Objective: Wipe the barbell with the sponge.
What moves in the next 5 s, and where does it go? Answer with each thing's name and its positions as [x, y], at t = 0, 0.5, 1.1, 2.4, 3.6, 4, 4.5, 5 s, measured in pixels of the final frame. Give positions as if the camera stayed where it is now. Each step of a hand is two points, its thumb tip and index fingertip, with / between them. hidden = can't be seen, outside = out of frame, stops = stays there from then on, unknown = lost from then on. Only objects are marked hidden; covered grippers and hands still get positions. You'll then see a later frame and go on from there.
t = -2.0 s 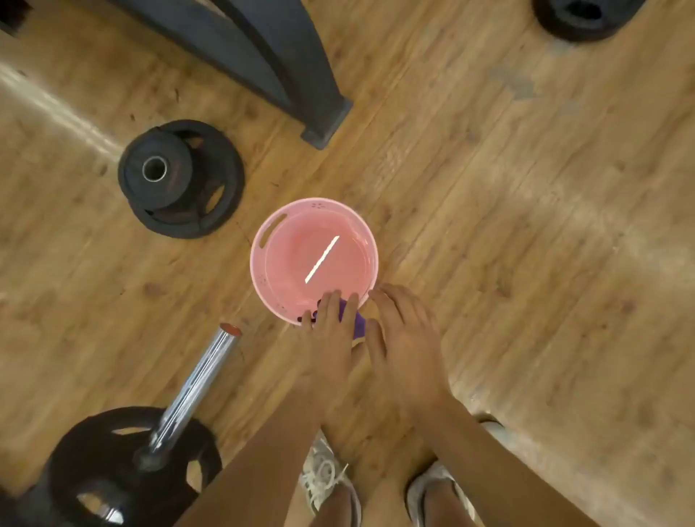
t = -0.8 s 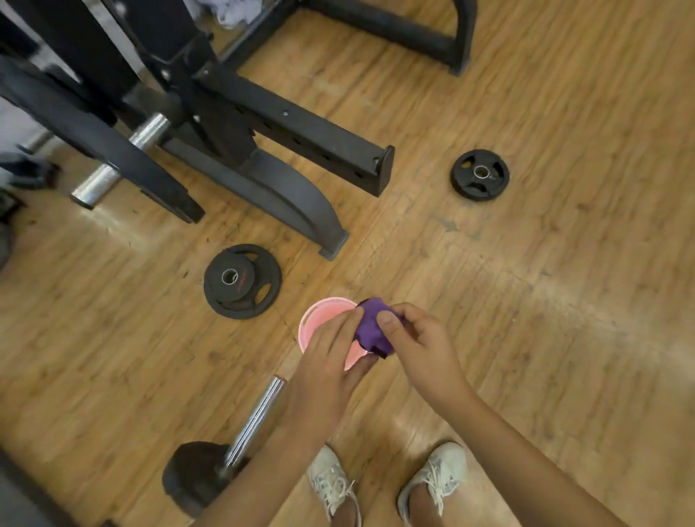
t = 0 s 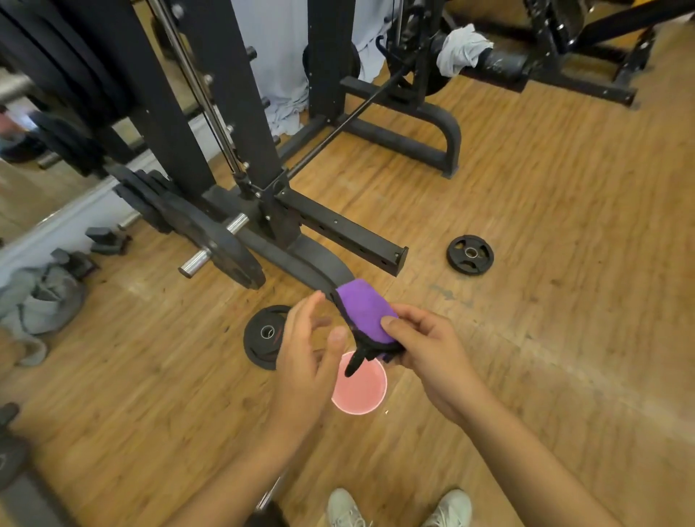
purple sponge cloth with black trim: [366, 317] [365, 330] [448, 416] hidden outside outside outside outside
left hand: [342, 329]/[328, 294] [365, 339]/[373, 305] [444, 432]/[481, 416] unknown
right hand: [382, 320]/[372, 312] [387, 311]/[366, 319] [505, 422]/[480, 423] unknown

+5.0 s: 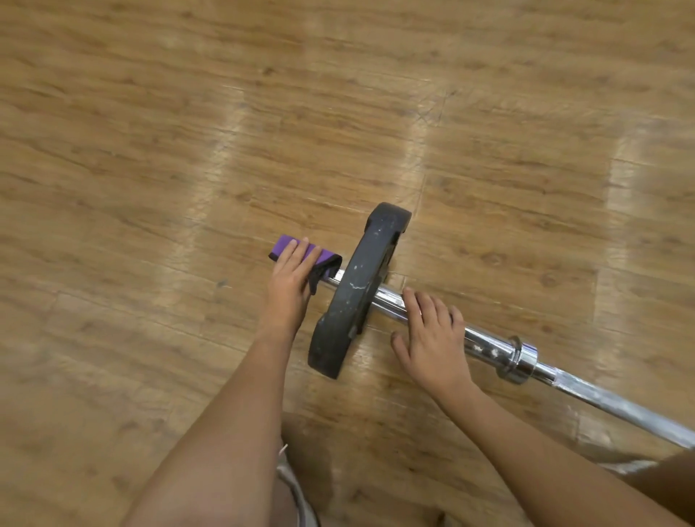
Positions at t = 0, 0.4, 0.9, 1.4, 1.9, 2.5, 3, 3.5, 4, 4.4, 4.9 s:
purple sponge cloth with black trim: [306, 260] [311, 263] [315, 269] [315, 260] [314, 261] [317, 263] [310, 261] [314, 260] [316, 273] [307, 259] [314, 277]
chrome barbell with black weight plate: [515, 359] [515, 359] [515, 359] [515, 359] [515, 359] [515, 359] [515, 359] [515, 359] [515, 359] [520, 361] [513, 373]
left hand: [307, 276]/[314, 250] [309, 284]/[317, 253] [314, 293]/[319, 257] [336, 274]/[332, 258] [329, 276]/[325, 250] [335, 278]/[329, 254] [324, 278]/[321, 245] [315, 274]/[316, 243] [303, 293]/[316, 252] [315, 272]/[313, 240] [316, 295]/[320, 260]
right hand: [403, 335]/[412, 293] [402, 334]/[412, 293] [402, 333]/[411, 293] [403, 331]/[412, 292] [402, 332]/[411, 295] [403, 331]/[412, 292] [403, 330]/[411, 292] [403, 331]/[412, 292] [403, 332]/[412, 294] [404, 334]/[412, 294] [396, 354]/[406, 309]

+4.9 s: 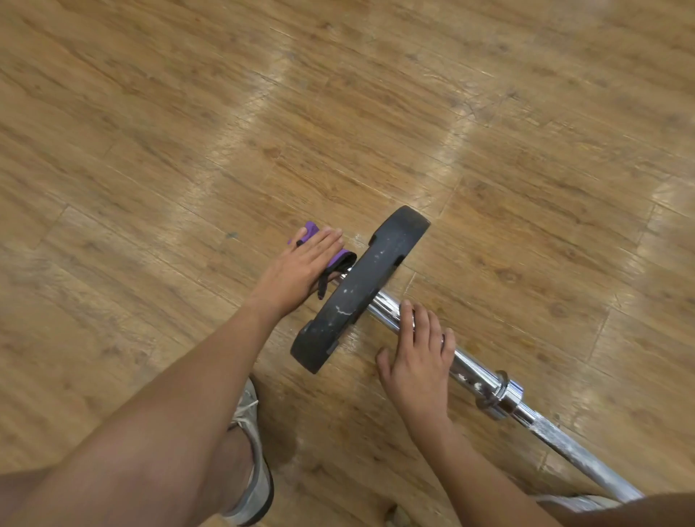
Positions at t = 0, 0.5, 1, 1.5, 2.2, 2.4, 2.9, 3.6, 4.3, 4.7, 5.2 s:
purple sponge cloth with black trim: [327, 251] [302, 275] [293, 274] [295, 289] [310, 283] [306, 261] [335, 250] [342, 232] [344, 205] [388, 213] [469, 297]
chrome barbell with black weight plate: [497, 392] [486, 418] [476, 437] [474, 434] [488, 408] [493, 397] [510, 374] [522, 367] [536, 363] [552, 382] [556, 391]
left hand: [325, 270]/[337, 236] [304, 299]/[322, 264] [294, 288]/[304, 253] [288, 314]/[304, 272] [296, 313]/[316, 267] [294, 294]/[313, 247] [319, 281]/[342, 238] [340, 259]/[356, 218] [354, 216]/[363, 196] [393, 231]/[398, 184] [448, 314]/[494, 276]
right hand: [391, 348]/[412, 305] [373, 374]/[395, 330] [367, 378]/[386, 343] [368, 382]/[387, 341] [377, 363]/[405, 316] [384, 353]/[411, 305] [399, 321]/[429, 277] [405, 312]/[433, 269] [414, 306]/[440, 259] [450, 332]/[478, 284] [523, 407]/[559, 368]

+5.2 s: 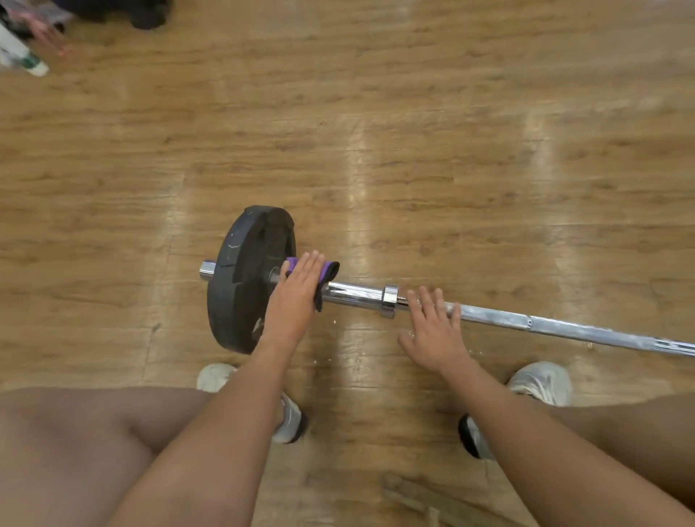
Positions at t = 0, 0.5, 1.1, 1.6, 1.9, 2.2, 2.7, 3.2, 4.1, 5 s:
purple sponge cloth with black trim: [312, 272] [323, 286] [329, 272] [333, 263] [322, 258] [319, 256] [303, 258] [301, 263] [299, 296] [298, 321]
chrome barbell with black weight plate: [407, 303] [403, 305] [403, 295] [406, 285] [407, 281] [406, 279] [406, 280] [405, 287] [401, 325] [395, 352]
left hand: [308, 292]/[316, 249] [319, 306]/[330, 265] [328, 290]/[337, 253] [342, 274]/[340, 245] [331, 272]/[330, 240] [324, 267]/[323, 237] [317, 265]/[311, 241] [316, 272]/[309, 247] [304, 310]/[304, 276] [306, 333]/[303, 301]
right hand: [400, 328]/[412, 287] [395, 338]/[412, 293] [393, 326]/[412, 280] [397, 313]/[414, 267] [397, 307]/[415, 262] [398, 306]/[416, 260] [397, 307]/[416, 261] [400, 316]/[414, 276] [398, 349]/[410, 314] [402, 354]/[416, 329]

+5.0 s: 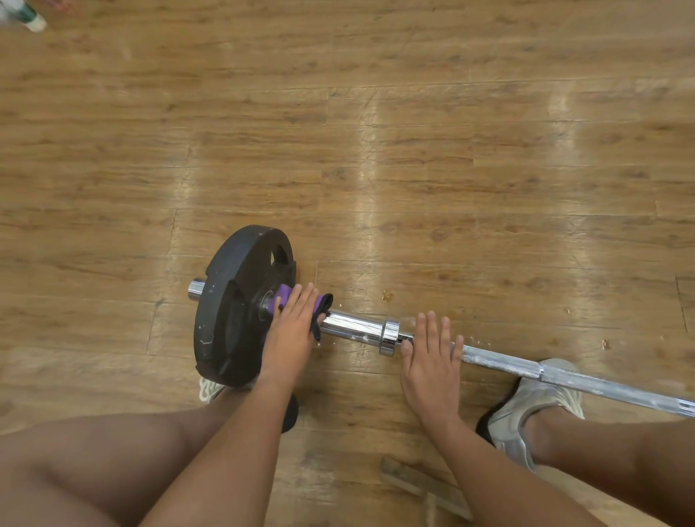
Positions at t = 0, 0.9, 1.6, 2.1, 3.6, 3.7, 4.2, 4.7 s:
purple sponge cloth with black trim: [303, 303] [306, 289] [318, 264] [317, 237] [303, 248] [306, 255] [336, 258] [338, 248]
chrome barbell with black weight plate: [402, 340] [406, 324] [412, 284] [417, 265] [411, 295] [410, 297] [410, 292] [414, 277]
left hand: [311, 316]/[309, 284] [312, 305]/[310, 270] [326, 284]/[320, 248] [331, 252]/[325, 219] [317, 251]/[310, 238] [323, 258]/[316, 242] [351, 264]/[345, 245] [350, 257]/[345, 232]
right hand: [409, 343]/[425, 317] [413, 327]/[429, 303] [422, 277]/[436, 257] [426, 254]/[438, 238] [419, 286]/[432, 266] [420, 289]/[432, 269] [420, 284]/[434, 264] [422, 267]/[435, 249]

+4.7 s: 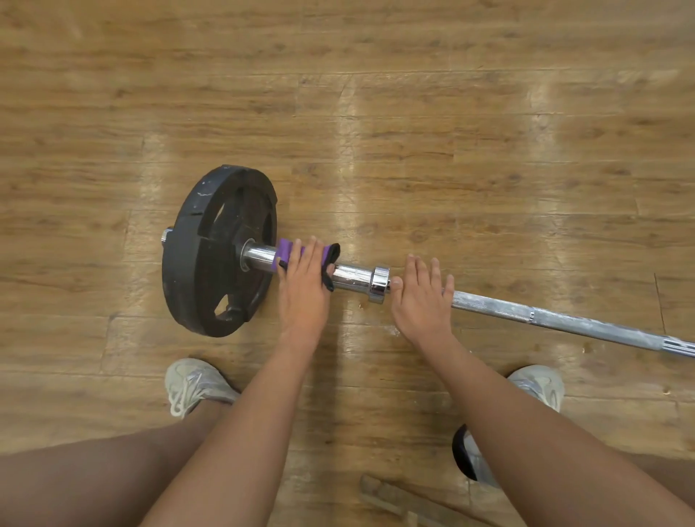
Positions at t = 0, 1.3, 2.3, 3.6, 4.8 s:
purple sponge cloth with black trim: [307, 256] [347, 239] [352, 220] [346, 246] [327, 322]
chrome barbell with black weight plate: [391, 287] [397, 254] [405, 231] [400, 269] [386, 340]
left hand: [321, 266]/[315, 239] [365, 253]/[358, 226] [364, 241]/[361, 204] [364, 255]/[357, 230] [342, 339]/[338, 303]
right hand: [399, 277]/[414, 255] [405, 242]/[420, 221] [423, 254]/[439, 217] [418, 308]/[429, 264] [410, 339]/[425, 314]

